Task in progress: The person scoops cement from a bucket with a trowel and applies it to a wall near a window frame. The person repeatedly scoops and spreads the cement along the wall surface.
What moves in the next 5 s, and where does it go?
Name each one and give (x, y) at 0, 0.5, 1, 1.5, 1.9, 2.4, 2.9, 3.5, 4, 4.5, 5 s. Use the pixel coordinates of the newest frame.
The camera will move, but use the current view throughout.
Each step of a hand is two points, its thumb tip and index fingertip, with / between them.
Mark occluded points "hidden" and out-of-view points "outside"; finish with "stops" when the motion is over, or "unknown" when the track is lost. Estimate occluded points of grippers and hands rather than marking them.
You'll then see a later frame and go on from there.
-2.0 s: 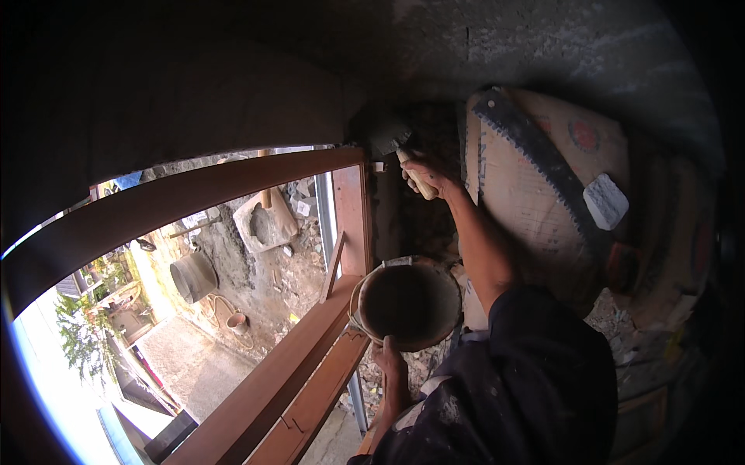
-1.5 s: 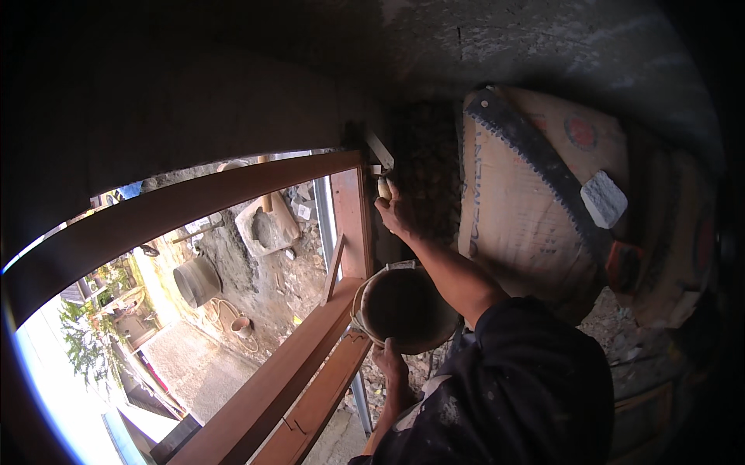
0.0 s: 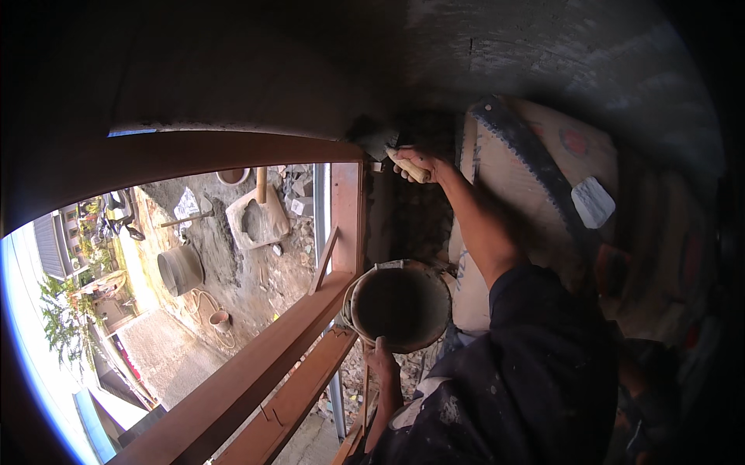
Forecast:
trowel with wooden handle: (391, 152) (383, 158) (384, 156) (377, 149) (387, 154) (386, 164) (388, 173) (417, 200) (392, 213) (372, 229) (395, 285)
round cement bucket: (399, 307) (396, 307) (396, 302) (398, 308) (398, 303) (391, 309) (396, 312) (396, 322) (393, 341) (404, 363) (402, 355)
left hand: (382, 340)/(382, 336) (377, 337)/(373, 328) (379, 334)/(375, 326) (381, 339)/(380, 335) (379, 334)/(378, 328) (375, 340)/(373, 332) (378, 343)/(375, 335) (380, 350)/(378, 344) (380, 368)/(380, 364) (392, 386)/(391, 380) (390, 380)/(388, 375)
right hand: (395, 156)/(392, 158) (377, 171)/(380, 166) (373, 168)/(384, 155) (366, 146)/(369, 147) (382, 166)/(381, 162) (374, 174)/(378, 168) (379, 183)/(382, 176) (404, 217)/(412, 204) (382, 222)/(384, 218) (364, 245)/(374, 224) (394, 306)/(394, 285)

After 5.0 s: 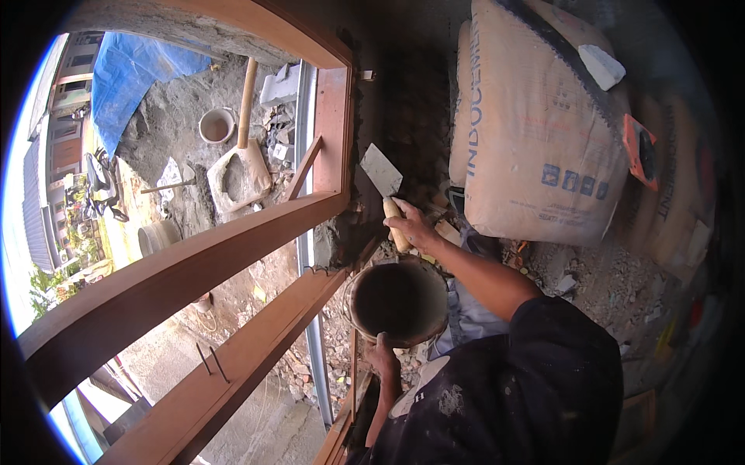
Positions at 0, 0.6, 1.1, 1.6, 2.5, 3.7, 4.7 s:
trowel with wooden handle: (388, 198) (403, 284) (429, 303) (441, 323) (359, 235) (368, 253) (351, 238)
round cement bucket: (398, 302) (385, 303) (391, 316) (397, 311) (401, 339) (406, 354) (403, 355)
left hand: (384, 335)/(381, 329) (378, 325)/(366, 317) (383, 332)/(378, 326) (395, 331)/(388, 329) (398, 365)/(402, 364) (406, 382)/(406, 379) (402, 383)/(402, 381)
right hand: (387, 221)/(387, 201) (423, 298)/(404, 282) (443, 314)/(425, 298) (429, 322)/(424, 317) (374, 260)/(368, 236) (369, 260)/(372, 258) (354, 244)/(361, 240)

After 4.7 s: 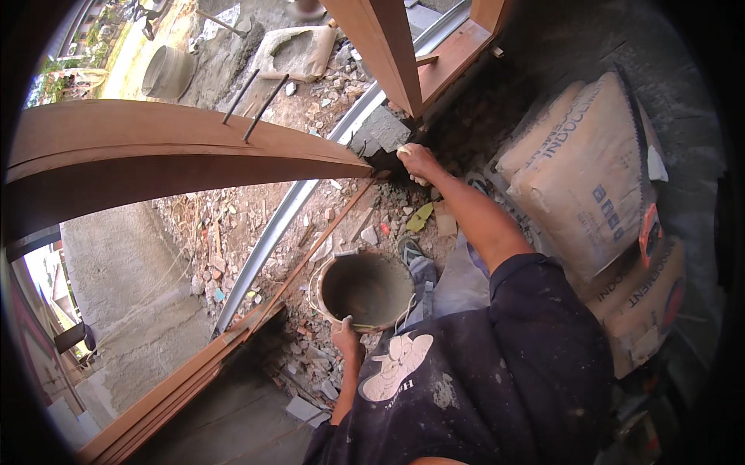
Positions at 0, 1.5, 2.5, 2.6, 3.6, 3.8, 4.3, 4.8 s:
trowel with wooden handle: (399, 148) (446, 216) (500, 204) (491, 216) (459, 204) (488, 209) (547, 73) (518, 50)
round cement bucket: (364, 289) (435, 191) (438, 161) (439, 161) (460, 168) (437, 182) (410, 211) (403, 231)
left hand: (347, 318)/(347, 317) (419, 214)/(411, 206) (394, 177)/(395, 174) (396, 177)/(396, 175) (421, 185)/(419, 185) (402, 195)/(403, 197) (384, 226)/(381, 232) (383, 256)/(374, 258)
right hand: (400, 153)/(405, 156) (454, 234)/(448, 212) (498, 221)/(505, 205) (493, 226)/(500, 210) (475, 212)/(457, 207) (500, 225)/(482, 209) (538, 75)/(536, 77) (511, 54)/(524, 55)

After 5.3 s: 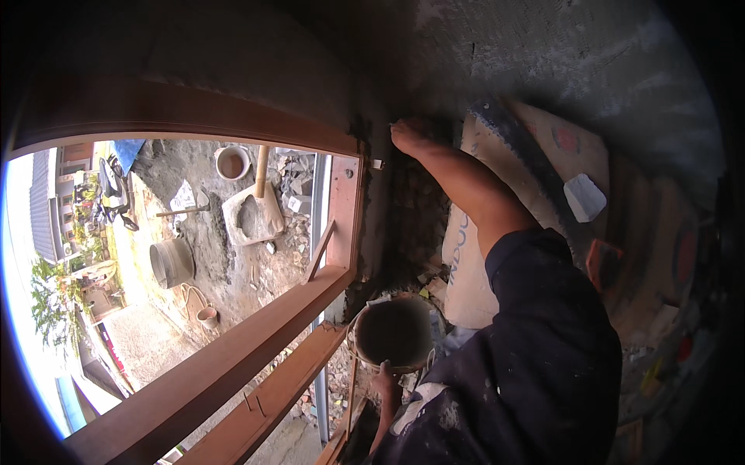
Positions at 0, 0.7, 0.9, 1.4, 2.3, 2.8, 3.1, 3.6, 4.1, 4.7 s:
trowel with wooden handle: (392, 127) (367, 106) (368, 105) (372, 101) (399, 256) (390, 220) (386, 222) (393, 286) (449, 349) (474, 356)
round cement bucket: (396, 332) (397, 330) (396, 328) (398, 323) (401, 346) (409, 386) (415, 376) (397, 365) (395, 383) (403, 408)
left hand: (385, 363)/(387, 362) (386, 357)/(385, 355) (386, 355)/(385, 355) (388, 350)/(387, 348) (395, 374)/(392, 369) (407, 409)/(402, 406) (413, 404)/(408, 401) (386, 387)/(384, 383) (395, 405)/(390, 400) (408, 425)/(411, 422)
right hand: (392, 136)/(391, 138) (378, 101)/(376, 101) (377, 111)/(376, 109) (395, 114)/(388, 107) (401, 255)/(397, 260) (386, 210)/(384, 217) (381, 214)/(381, 219) (389, 298)/(394, 290) (449, 363)/(455, 350) (486, 367)/(483, 357)

